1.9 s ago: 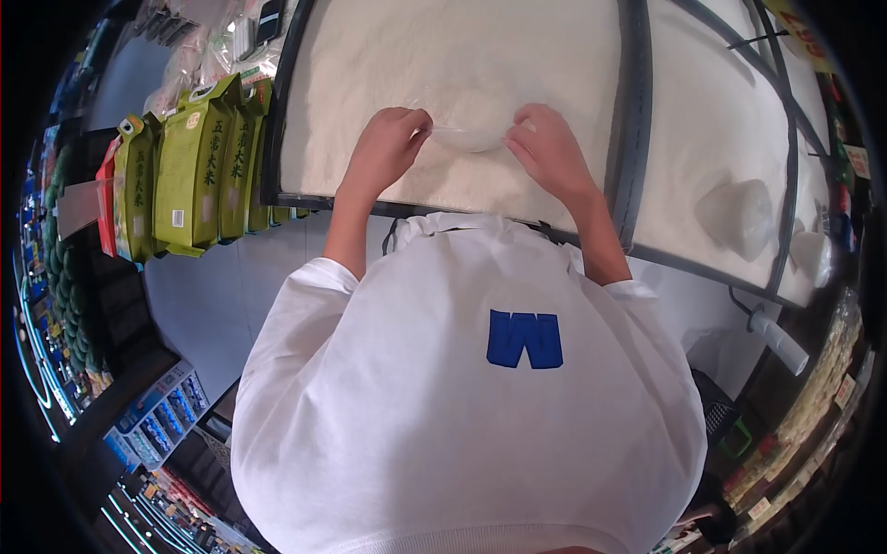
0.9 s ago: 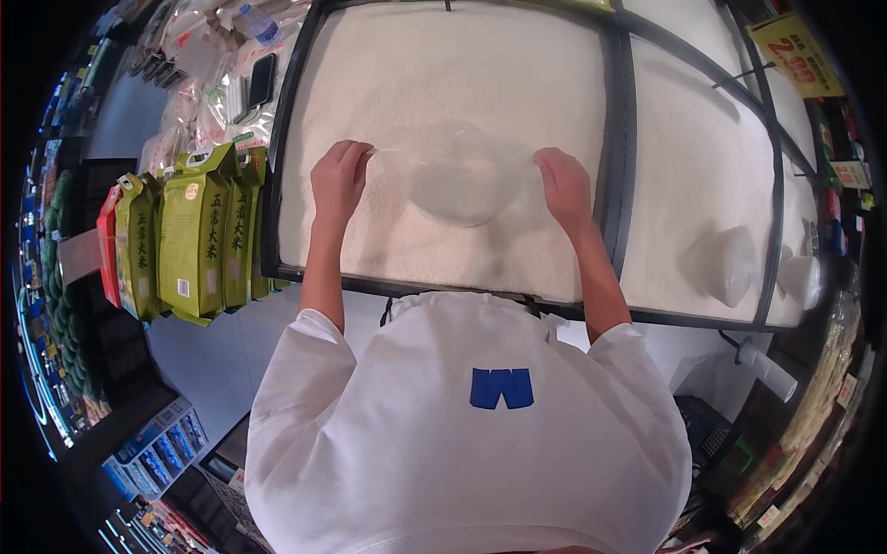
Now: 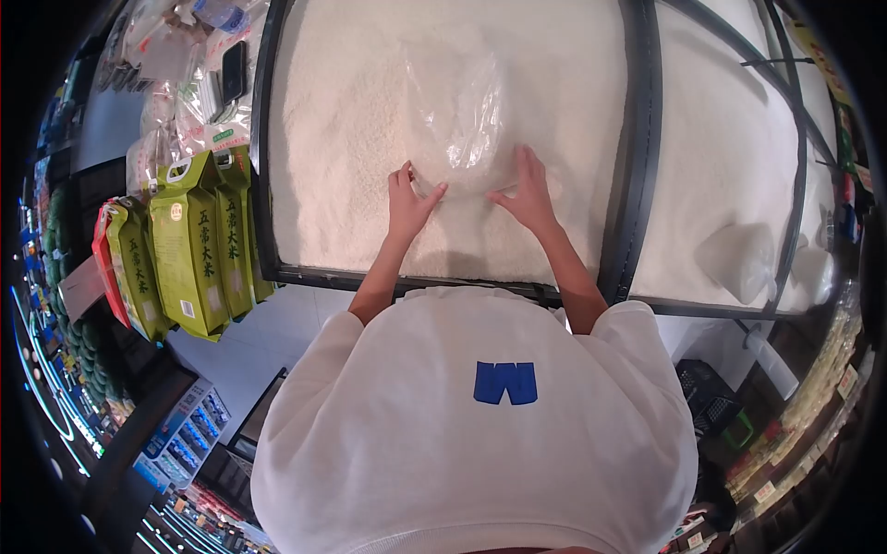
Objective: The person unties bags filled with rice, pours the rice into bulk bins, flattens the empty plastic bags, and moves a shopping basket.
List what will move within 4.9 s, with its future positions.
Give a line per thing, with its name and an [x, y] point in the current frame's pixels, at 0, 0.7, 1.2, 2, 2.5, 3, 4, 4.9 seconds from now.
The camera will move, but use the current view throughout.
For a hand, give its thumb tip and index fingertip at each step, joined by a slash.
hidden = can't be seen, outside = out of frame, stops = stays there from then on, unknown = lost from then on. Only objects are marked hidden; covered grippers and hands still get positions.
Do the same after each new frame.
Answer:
clear plastic rice bag: [460, 132] [456, 127] [463, 126] [465, 127] [462, 128] [462, 129] [462, 130] [489, 206]
left hand: [439, 184]/[409, 165] [451, 169]/[404, 145] [442, 174]/[405, 163] [443, 145]/[411, 118] [423, 159]/[390, 146] [448, 178]/[412, 176] [429, 195]/[419, 183] [441, 221]/[429, 217]
right hand: [491, 190]/[522, 147] [495, 114]/[517, 102] [503, 174]/[532, 150] [502, 174]/[532, 150] [501, 175]/[533, 150] [503, 169]/[526, 159] [506, 182]/[521, 145] [526, 218]/[539, 212]

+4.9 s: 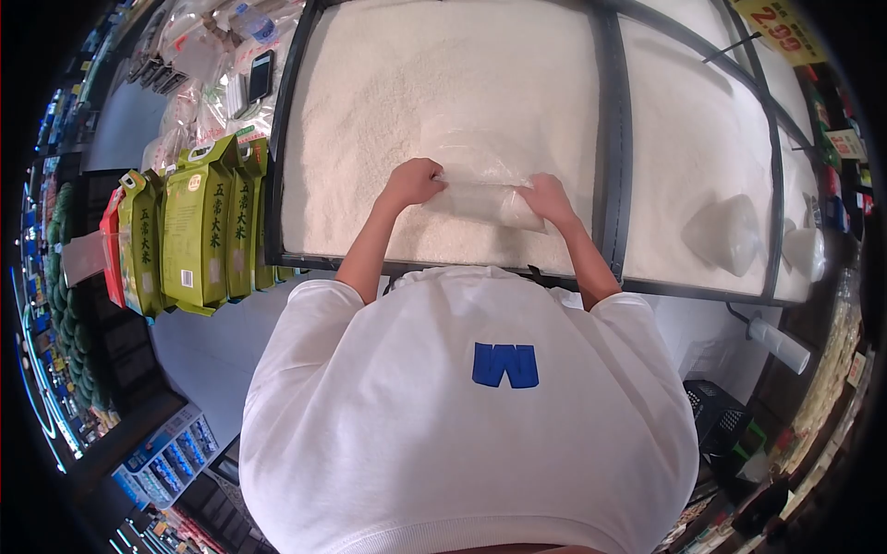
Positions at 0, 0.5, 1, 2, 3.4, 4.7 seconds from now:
clear plastic rice bag: [484, 180] [484, 136] [487, 132] [489, 130] [488, 119] [457, 71]
left hand: [441, 187]/[431, 186] [443, 95]/[432, 101] [443, 95]/[432, 106] [420, 107]/[419, 102] [401, 108]/[399, 109] [311, 15]/[311, 6]
right hand: [517, 190]/[529, 188] [515, 99]/[525, 105] [556, 103]/[544, 112] [555, 138]/[557, 131] [571, 134]/[563, 131] [635, 17]/[624, 16]

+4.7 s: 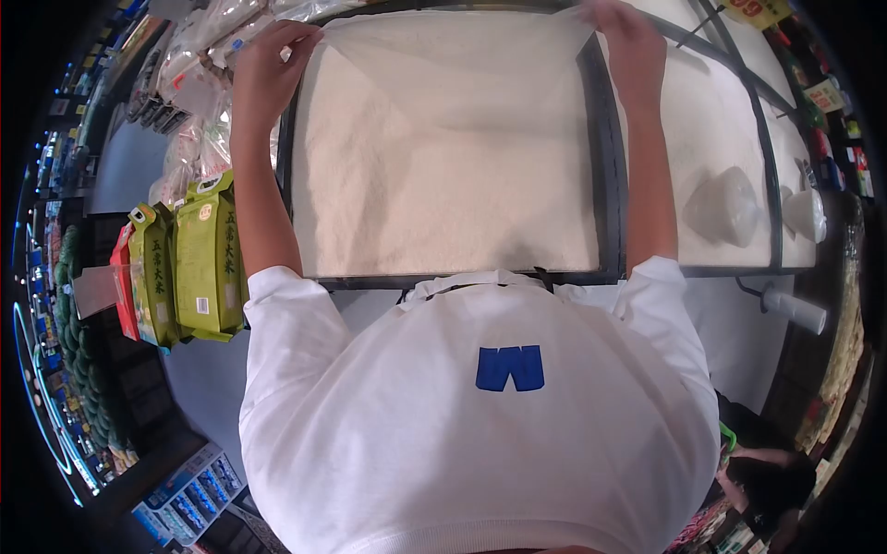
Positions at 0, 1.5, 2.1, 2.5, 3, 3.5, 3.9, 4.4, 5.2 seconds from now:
clear plastic rice bag: [452, 69] [386, 66] [401, 153] [398, 163] [394, 160] [394, 164] stops
left hand: [317, 35]/[316, 27] [279, 98]/[275, 89] [311, 205]/[329, 207] [331, 196]/[311, 188] [400, 199]/[381, 181] [416, 206]/[397, 190] [592, 237]/[586, 213] [742, 251]/[744, 240] [759, 213]/[754, 211]
right hand: [598, 5]/[589, 7] [392, 107]/[395, 102] [394, 257]/[384, 252] [451, 233]/[451, 229] [511, 246]/[517, 257] [534, 273]/[535, 276] [638, 305]/[635, 298] [712, 347]/[709, 342] [770, 203]/[766, 205]

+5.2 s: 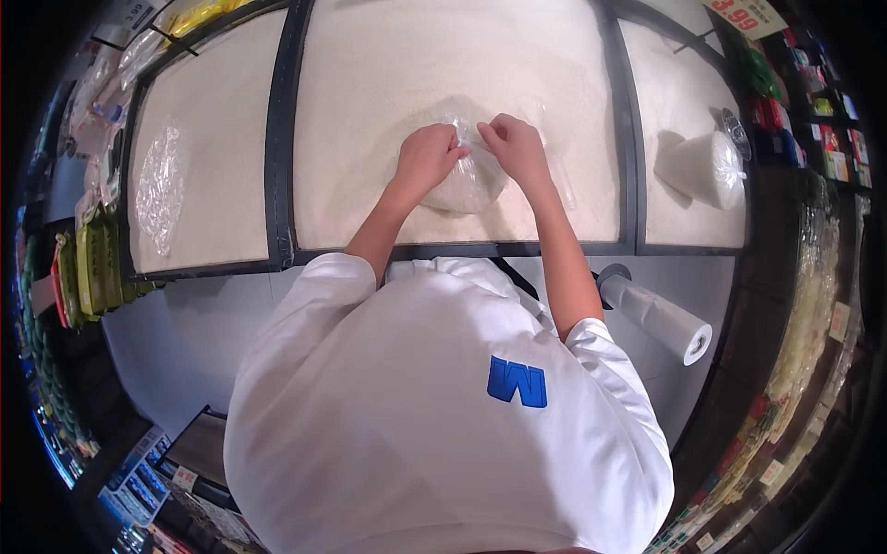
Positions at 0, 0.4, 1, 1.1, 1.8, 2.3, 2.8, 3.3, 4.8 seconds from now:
clear plastic rice bag: [460, 159] [459, 164] [462, 158] [464, 156] [466, 153] [462, 153] [467, 155] [462, 149] [473, 125]
left hand: [465, 150]/[447, 150] [461, 148]/[453, 149] [459, 152]/[455, 150] [454, 156]/[450, 155] [454, 160]/[445, 163] [446, 160]/[435, 161] [470, 126]/[462, 125] [403, 136]/[394, 138] [475, 89]/[448, 72]
right hand: [480, 129]/[489, 135] [475, 130]/[481, 138] [498, 123]/[506, 134] [507, 117]/[516, 127] [515, 85]/[525, 84] [498, 73]/[497, 71] [511, 124]/[506, 119] [543, 84]/[534, 83] [509, 119]/[518, 117]

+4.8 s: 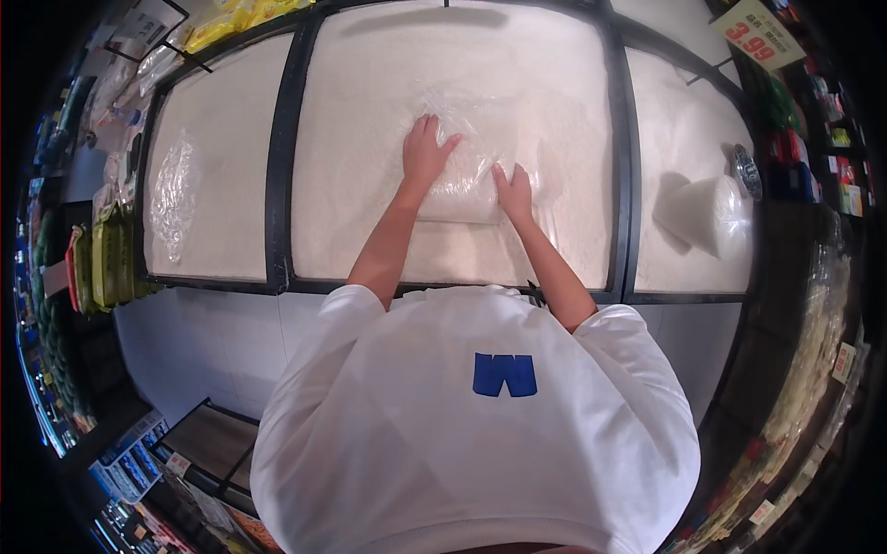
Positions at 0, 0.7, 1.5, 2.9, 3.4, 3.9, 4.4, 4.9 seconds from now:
clear plastic rice bag: [464, 166] [456, 163] [485, 153] [508, 152] [502, 144] [499, 146] [502, 144] [511, 153]
left hand: [458, 137]/[433, 118] [415, 213]/[398, 183] [454, 143]/[436, 135] [483, 83]/[481, 97] [486, 73]/[482, 85] [477, 75]/[473, 87] [466, 74]/[464, 85] [447, 50]/[446, 61]
right hand: [494, 168]/[506, 163] [476, 214]/[515, 175] [510, 197]/[529, 191] [488, 215]/[505, 213] [464, 223]/[462, 233] [477, 217]/[474, 222] [492, 216]/[491, 221] [490, 213]/[493, 222]

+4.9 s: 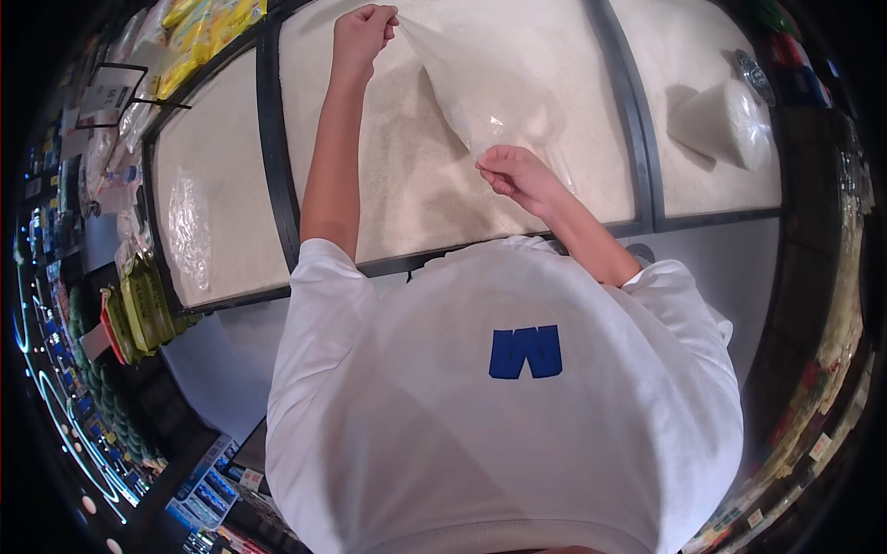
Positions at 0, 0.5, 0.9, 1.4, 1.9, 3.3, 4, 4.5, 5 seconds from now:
clear plastic rice bag: [486, 91] [477, 84] [382, 83] [363, 88] [367, 53] [392, 128] [398, 123] [406, 121] [406, 121]
left hand: [389, 11]/[392, 22] outside/[361, 6] outside/[269, 9] [182, 1]/[194, 7] unknown
right hand: [482, 158]/[487, 166] [463, 169]/[472, 178] [407, 169]/[418, 183] [469, 64]/[463, 96] [537, 1]/[507, 16] [462, 196]/[469, 202] [519, 213]/[519, 223] [578, 288]/[574, 294] [665, 319]/[660, 319]

